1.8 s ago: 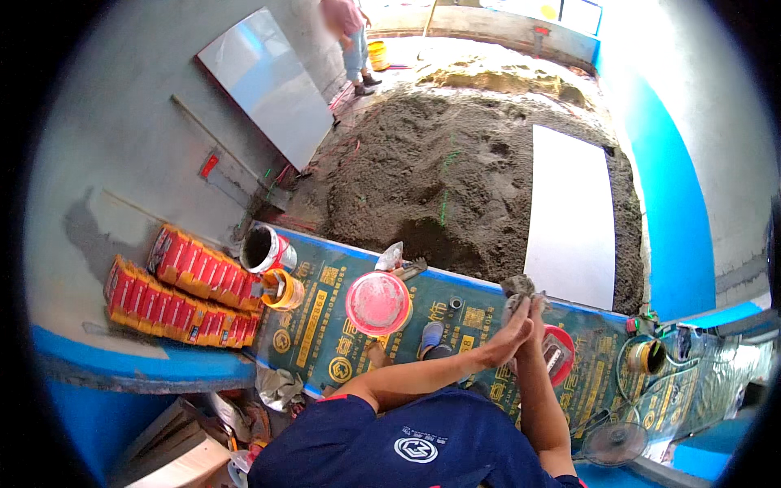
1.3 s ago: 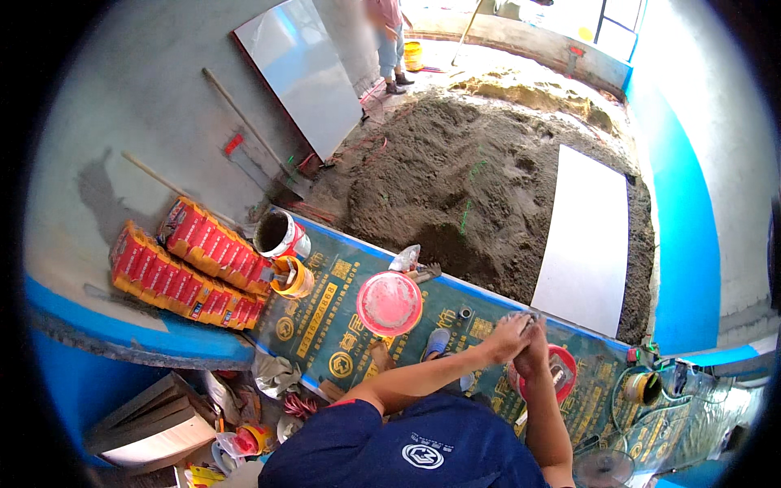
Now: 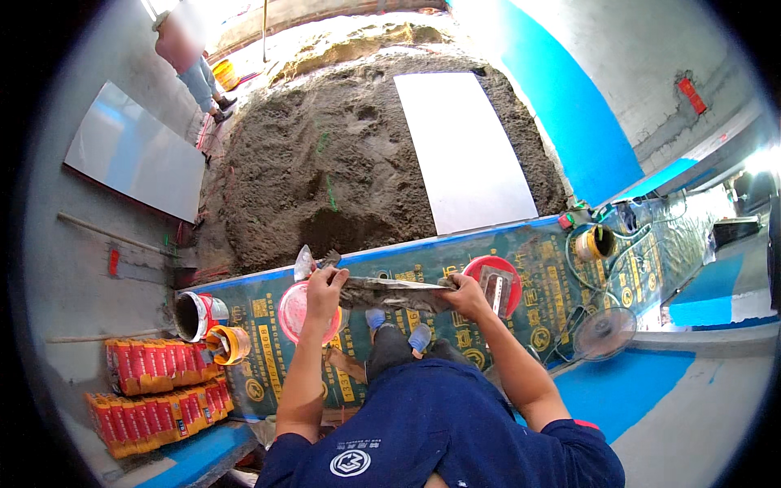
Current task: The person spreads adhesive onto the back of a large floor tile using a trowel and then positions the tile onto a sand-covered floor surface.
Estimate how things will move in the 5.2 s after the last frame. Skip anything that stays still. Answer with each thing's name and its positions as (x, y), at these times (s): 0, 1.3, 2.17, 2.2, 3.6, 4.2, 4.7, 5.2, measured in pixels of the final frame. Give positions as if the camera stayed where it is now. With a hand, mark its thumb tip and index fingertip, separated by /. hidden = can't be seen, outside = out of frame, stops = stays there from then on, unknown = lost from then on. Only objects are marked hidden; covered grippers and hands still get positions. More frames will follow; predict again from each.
dirty gray rag: (390, 294) (392, 316) (368, 309) (369, 306) (382, 282) (380, 258) (372, 263) (367, 279)
left hand: (346, 271)/(342, 277) (388, 310)/(397, 321) (361, 293)/(369, 292) (353, 292)/(359, 292) (337, 262)/(350, 261) (372, 267)/(373, 241) (339, 240)/(346, 225) (344, 265)/(349, 261)
right hand: (435, 291)/(440, 287) (399, 301)/(400, 301) (381, 315)/(379, 303) (384, 312)/(382, 301) (428, 279)/(429, 281) (374, 298)/(366, 269) (374, 335)/(354, 300) (386, 330)/(381, 317)

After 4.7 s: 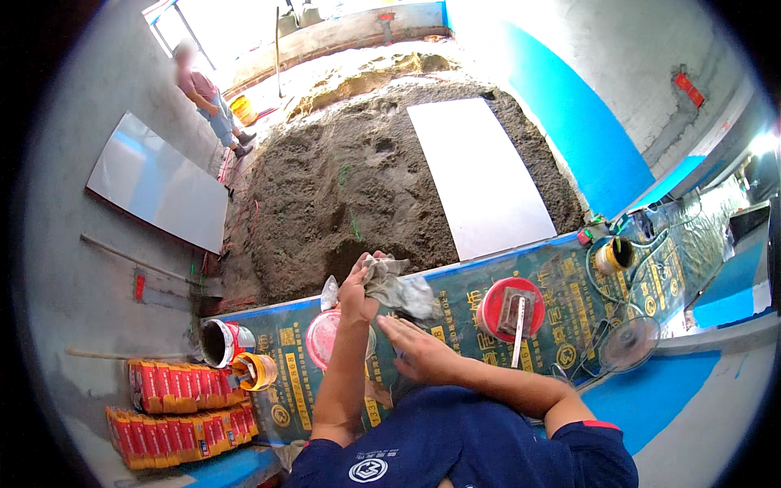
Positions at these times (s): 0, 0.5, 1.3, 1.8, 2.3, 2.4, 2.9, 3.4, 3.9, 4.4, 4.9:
dirty gray rag: (398, 288) (394, 303) (350, 374) (342, 373) stops
rectangular tile beater with white handle: (517, 312) (517, 312) (512, 304) (535, 329) (526, 336) (527, 329) (516, 280) (477, 195) (471, 202) (478, 197) (482, 205)
small blue cup with attached metal ruler: (409, 304) (409, 304) (409, 304) (411, 299) (401, 308) (393, 301) (388, 174) (455, 142) (459, 153) stops
left hand: (366, 266)/(372, 252) (371, 291)/(376, 287) (349, 344)/(346, 349) (405, 315)/(395, 315) (376, 313)/(371, 316) (368, 303)/(364, 306) (373, 168)/(370, 169) (442, 134)/(440, 135) (461, 137)/(464, 131) (463, 188)/(472, 180) (464, 187)/(473, 179)
right hand: (402, 354)/(382, 320) (413, 349)/(408, 338) (515, 357)/(518, 361) (527, 365)/(544, 362) (525, 368)/(528, 372) (528, 360)/(530, 364) (509, 309)/(515, 319) (475, 218)/(466, 222) (452, 209)/(446, 219) (462, 198)/(461, 206) (470, 203)/(464, 209)

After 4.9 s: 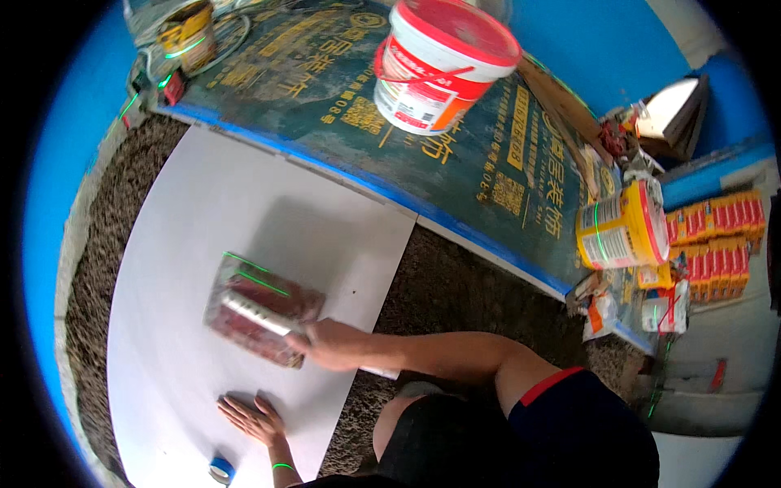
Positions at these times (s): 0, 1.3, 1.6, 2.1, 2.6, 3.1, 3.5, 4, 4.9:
rectangular tile beater with white handle: (264, 312) (361, 293) (307, 321) (74, 328) (188, 351) (170, 331) (163, 332) hidden outside
small blue cup with attached metal ruler: (221, 470) (221, 470) (221, 470) outside outside outside outside outside outside
left hand: (254, 397)/(224, 397) (284, 415)/(268, 412) (245, 460)/(240, 486) outside (174, 453)/(167, 469) outside outside stops
right hand: (291, 344)/(313, 346) (404, 308)/(422, 311) (348, 324)/(378, 332) (132, 348)/(154, 348) (203, 352)/(233, 344) (178, 319)/(206, 317) (164, 322)/(189, 316) (107, 447)/(118, 437) outside/(213, 487)

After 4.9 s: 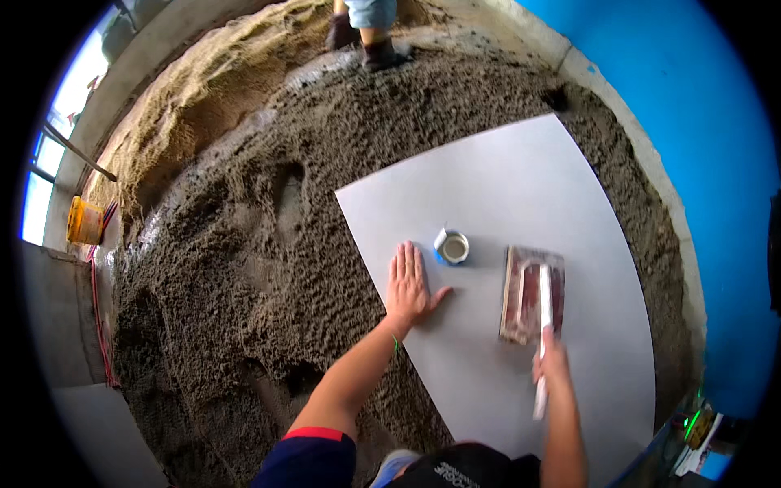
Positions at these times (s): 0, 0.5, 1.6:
rectangular tile beater with white handle: (533, 295) (576, 225) (588, 334)
right hand: (548, 322)/(537, 349) (585, 259)/(572, 277) (586, 385)/(574, 399)

